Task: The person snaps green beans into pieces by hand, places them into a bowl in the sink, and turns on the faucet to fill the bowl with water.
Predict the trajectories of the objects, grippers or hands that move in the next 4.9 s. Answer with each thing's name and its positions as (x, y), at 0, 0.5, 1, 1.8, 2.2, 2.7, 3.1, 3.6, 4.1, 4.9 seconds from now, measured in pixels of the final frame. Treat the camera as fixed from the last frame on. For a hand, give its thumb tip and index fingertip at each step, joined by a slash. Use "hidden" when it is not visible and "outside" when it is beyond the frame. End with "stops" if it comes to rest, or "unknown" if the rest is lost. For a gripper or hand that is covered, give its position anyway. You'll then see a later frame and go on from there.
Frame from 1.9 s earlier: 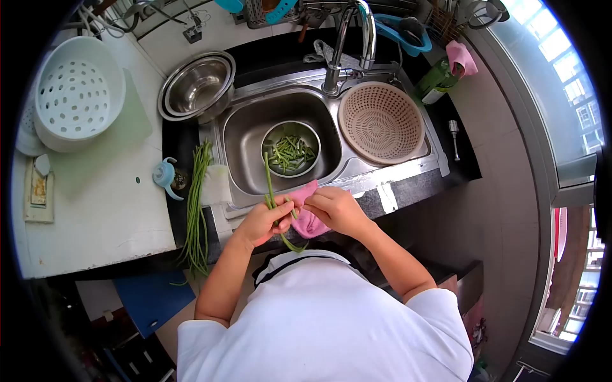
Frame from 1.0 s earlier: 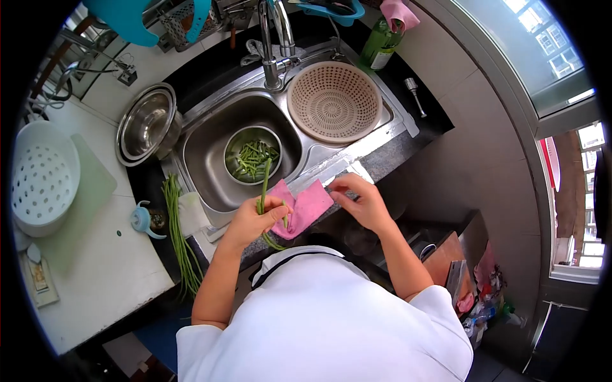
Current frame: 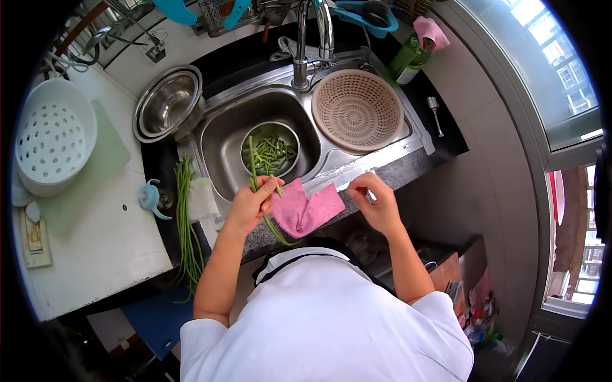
pair of long green beans: (256, 191) (258, 172) (260, 190) (216, 229) (230, 238) (228, 243) (225, 240) (237, 242) (242, 247) (234, 247)
left hand: (276, 181)/(283, 188) (252, 137)/(261, 138) (266, 178)/(278, 181) (225, 230)/(232, 230) (235, 242)/(242, 245) (234, 246)/(242, 251) (232, 242)/(241, 250) (243, 247)/(249, 256) (248, 251)/(253, 259) (243, 251)/(248, 263)
right hand: (352, 193)/(355, 189) (436, 196)/(439, 198) (339, 172)/(336, 169) (248, 212)/(255, 207) (249, 184)/(255, 192) (277, 136)/(277, 151) (243, 212)/(257, 216) (252, 237)/(258, 238) (252, 190)/(257, 198) (266, 154)/(271, 164)

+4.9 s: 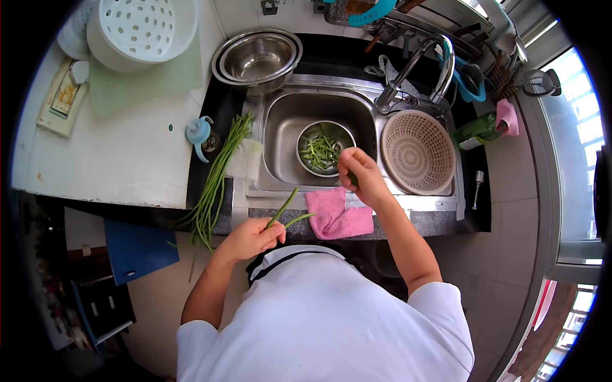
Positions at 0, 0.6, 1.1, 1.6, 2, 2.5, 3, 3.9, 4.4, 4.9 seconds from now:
pair of long green beans: (274, 221) (273, 205) (269, 197) (273, 197) (265, 190) (271, 194) (255, 186) (252, 174) (262, 185) (294, 208)
left hand: (282, 228)/(280, 242) (284, 202)/(290, 216) (276, 189)/(287, 201) (282, 198)/(292, 201) (289, 203)/(280, 192) (287, 205)/(284, 201) (275, 199)/(275, 197) (272, 172)/(270, 174) (289, 205)/(282, 186) (301, 224)/(296, 219)
right hand: (346, 153)/(345, 164) (292, 199)/(292, 207) (295, 180)/(296, 187) (309, 148)/(312, 146) (294, 199)/(297, 188) (294, 212)/(297, 198) (295, 217)/(299, 205) (324, 247)/(310, 237) (293, 206)/(291, 199) (307, 210)/(301, 203)

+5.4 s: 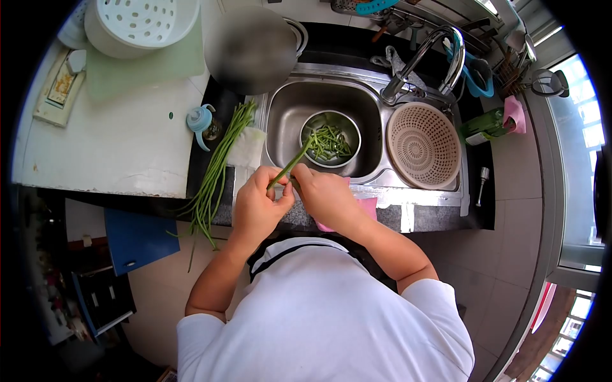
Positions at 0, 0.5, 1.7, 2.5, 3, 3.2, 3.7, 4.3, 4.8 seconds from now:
pair of long green beans: (283, 173) (244, 176) (331, 181) (329, 197) (300, 210) (301, 187) (293, 200) (297, 223) (306, 229)
left hand: (288, 186)/(281, 180) (270, 185)/(259, 179) (325, 189)/(337, 185) (316, 206)/(319, 208) (290, 212)/(290, 218) (289, 202)/(288, 209) (287, 214)/(288, 221) (291, 223)/(289, 227) (295, 234)/(294, 242)
right hand: (300, 188)/(300, 181) (304, 192)/(295, 190) (444, 212)/(431, 203) (375, 182)/(368, 198) (316, 211)/(327, 214) (336, 151)/(331, 169) (310, 192)/(317, 200) (302, 221)/(312, 227) (322, 170)/(320, 181)

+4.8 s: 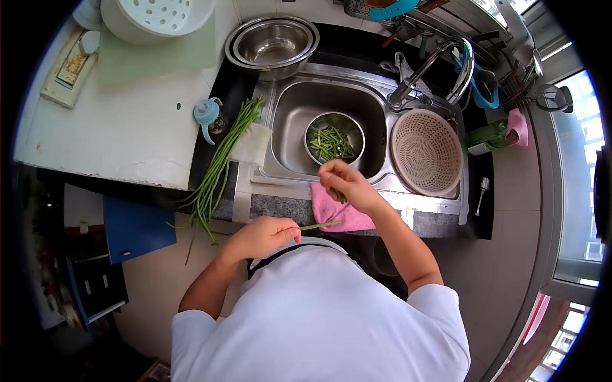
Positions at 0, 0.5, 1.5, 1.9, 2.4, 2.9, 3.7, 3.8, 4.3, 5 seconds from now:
pair of long green beans: (308, 227) (314, 212) (302, 207) (287, 198) hidden hidden hidden hidden hidden hidden
bunch of long green beans: hidden hidden hidden hidden hidden (224, 153) (214, 146) (224, 151) (260, 171) (271, 178)
left hand: (297, 231)/(296, 240) (301, 221)/(299, 229) (294, 212)/(296, 226) (281, 178)/(287, 187) (313, 127)/(310, 125) (230, 154)/(223, 143) (208, 146)/(219, 153) (220, 158)/(231, 166) (268, 192)/(264, 192) (277, 200)/(274, 201)
right hand: (327, 170)/(325, 181) (352, 147)/(345, 161) (323, 160)/(321, 175) (289, 208)/(294, 203) (357, 129)/(369, 117) (347, 179)/(346, 176) (331, 176)/(329, 171) (326, 160)/(326, 151) (338, 151)/(335, 171) (363, 149)/(359, 170)

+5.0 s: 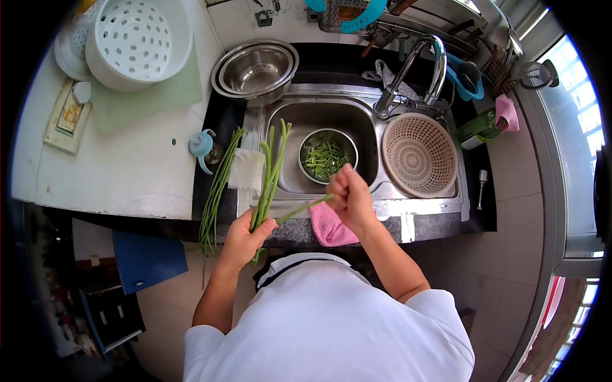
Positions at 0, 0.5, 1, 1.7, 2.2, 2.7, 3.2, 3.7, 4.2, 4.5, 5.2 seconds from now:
bunch of long green beans: (264, 202) (272, 207) (283, 214) (274, 214) (267, 211) (271, 221) (265, 221) (264, 209) (272, 207) (263, 209) (254, 211)
left hand: (272, 222)/(270, 223) (273, 228)/(272, 233) (281, 235)/(280, 239) (277, 235)/(276, 243) (273, 230)/(273, 235) (273, 241)/(272, 247) (269, 240)/(269, 246) (273, 219)/(278, 230) (276, 215)/(287, 217) (265, 218)/(272, 222) (264, 222)/(265, 227)
right hand: (348, 164)/(346, 185) (305, 216)/(312, 225) (303, 219)/(311, 232) (307, 207)/(305, 220) (318, 178)/(319, 195) (292, 239)/(300, 250) (313, 187)/(310, 198) (284, 208)/(290, 222) (295, 186)/(300, 187) (326, 156)/(325, 141) (304, 194)/(306, 197)

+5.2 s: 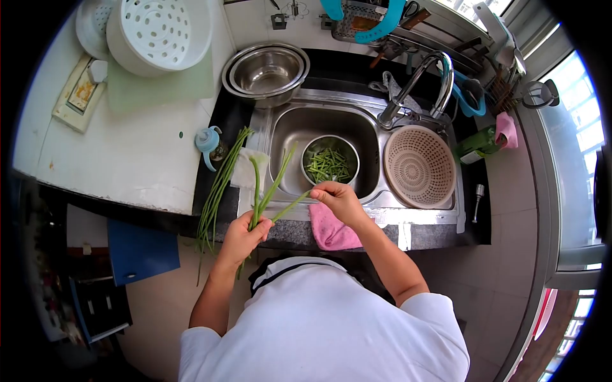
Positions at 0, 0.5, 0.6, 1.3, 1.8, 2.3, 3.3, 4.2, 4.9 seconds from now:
bunch of long green beans: (259, 209) (265, 220) (258, 218) (272, 223) (272, 224) (269, 210) (263, 222) (259, 218) (266, 213)
left hand: (269, 221)/(269, 226) (275, 232)/(273, 237) (268, 225)/(269, 231) (282, 230)/(281, 239) (283, 229)/(283, 242) (285, 217)/(282, 226) (275, 227)/(273, 236) (272, 226)/(268, 232) (279, 214)/(280, 223)
right hand: (309, 196)/(311, 199) (294, 233)/(303, 233) (297, 214)/(304, 217) (294, 237)/(303, 242) (311, 200)/(312, 207) (301, 216)/(304, 224) (301, 220)/(304, 226) (299, 224)/(305, 233) (287, 215)/(292, 228)

